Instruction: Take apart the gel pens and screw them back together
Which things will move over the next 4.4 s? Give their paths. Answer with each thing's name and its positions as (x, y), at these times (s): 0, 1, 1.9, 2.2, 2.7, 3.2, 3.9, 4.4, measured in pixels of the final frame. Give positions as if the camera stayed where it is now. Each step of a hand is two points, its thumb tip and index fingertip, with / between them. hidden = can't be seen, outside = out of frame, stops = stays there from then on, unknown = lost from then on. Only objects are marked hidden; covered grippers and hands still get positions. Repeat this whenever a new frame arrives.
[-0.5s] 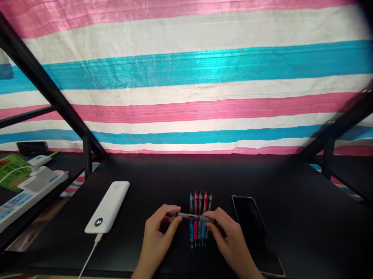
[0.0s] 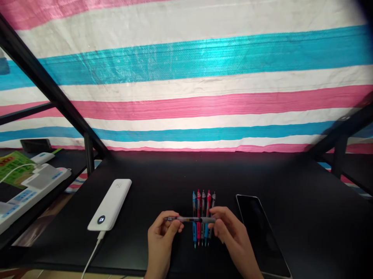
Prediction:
gray gel pen: (190, 219) (192, 223) (189, 223) (192, 222) (190, 221) (193, 223) stops
right hand: (212, 216)/(208, 218) (215, 216)/(214, 233) (213, 215)/(208, 221) (221, 216)/(217, 218) (235, 215)/(233, 215) (234, 217)/(231, 217) (218, 225)/(215, 233) (216, 228)/(214, 213)

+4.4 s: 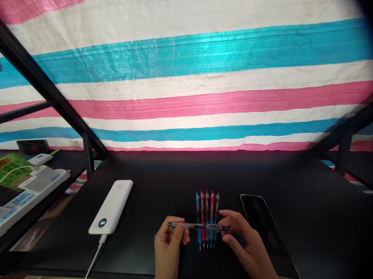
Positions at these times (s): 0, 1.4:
right hand: (222, 230)/(219, 215) (221, 234)/(221, 241)

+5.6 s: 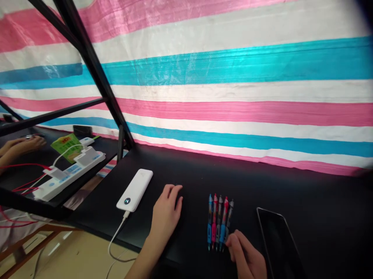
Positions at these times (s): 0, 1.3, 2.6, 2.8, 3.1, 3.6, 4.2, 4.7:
blue gel pen: (210, 222) (215, 229) (209, 223) (209, 223) (209, 223) (208, 223) (213, 223) (211, 224)
left hand: (181, 198)/(185, 190) (211, 228)/(214, 230) (195, 217)/(197, 216) (196, 217)/(198, 217) (196, 217)/(198, 216) (195, 217)/(197, 215) (191, 214)/(194, 214) (192, 214)/(194, 216)
right hand: (233, 233)/(227, 250) (229, 234)/(223, 236) (238, 224)/(235, 242) (237, 225)/(235, 239) (235, 226)/(233, 239) (236, 225)/(232, 235) (254, 230)/(252, 233) (257, 231)/(255, 235)

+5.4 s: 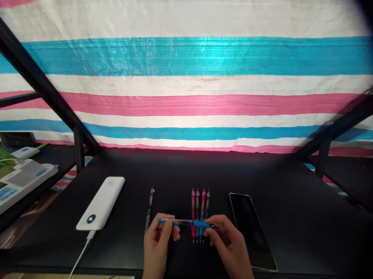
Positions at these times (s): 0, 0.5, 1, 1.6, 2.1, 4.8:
blue gel pen: (185, 222) (187, 224) (186, 224) (185, 224) (185, 225) (147, 210)
left hand: (171, 218)/(174, 219) (173, 219)/(176, 220) (172, 218)/(175, 219) (171, 218)/(175, 219) (171, 219)/(175, 220) (143, 189)/(139, 178)
right hand: (207, 226)/(205, 225) (206, 229)/(204, 218) (207, 232)/(204, 224) (208, 228)/(207, 231) (207, 229)/(207, 240) unknown

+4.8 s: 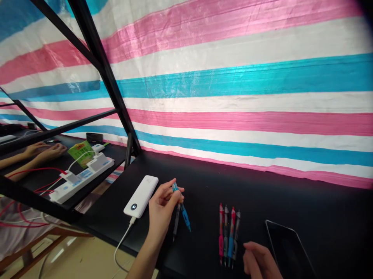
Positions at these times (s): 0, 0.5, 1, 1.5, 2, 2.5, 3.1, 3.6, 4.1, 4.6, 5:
blue gel pen: (182, 208) (182, 216) stops
pink gel pen: (221, 233) (221, 233) (221, 233) (215, 232) (218, 237) (219, 239) (217, 235) (215, 235) (215, 237) (213, 236) (215, 234)
left hand: (179, 190)/(175, 180) (186, 199)/(187, 187) (197, 210)/(206, 203) (212, 229)/(218, 232) (216, 235)/(229, 236) (219, 242)/(225, 238) (205, 228)/(204, 229) (204, 229)/(203, 230) (202, 230)/(202, 231) (201, 228)/(201, 229) (200, 227)/(200, 228)

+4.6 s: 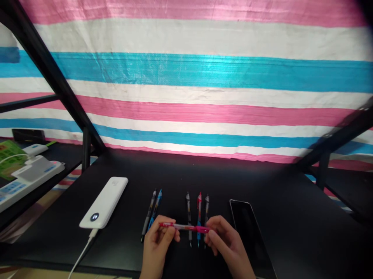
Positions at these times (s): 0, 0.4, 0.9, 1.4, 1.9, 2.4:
right hand: (209, 226)/(205, 230) (212, 223)/(210, 225) (229, 223)/(228, 225) (230, 226)/(229, 226) (227, 226)/(225, 226) (213, 229)/(211, 228)

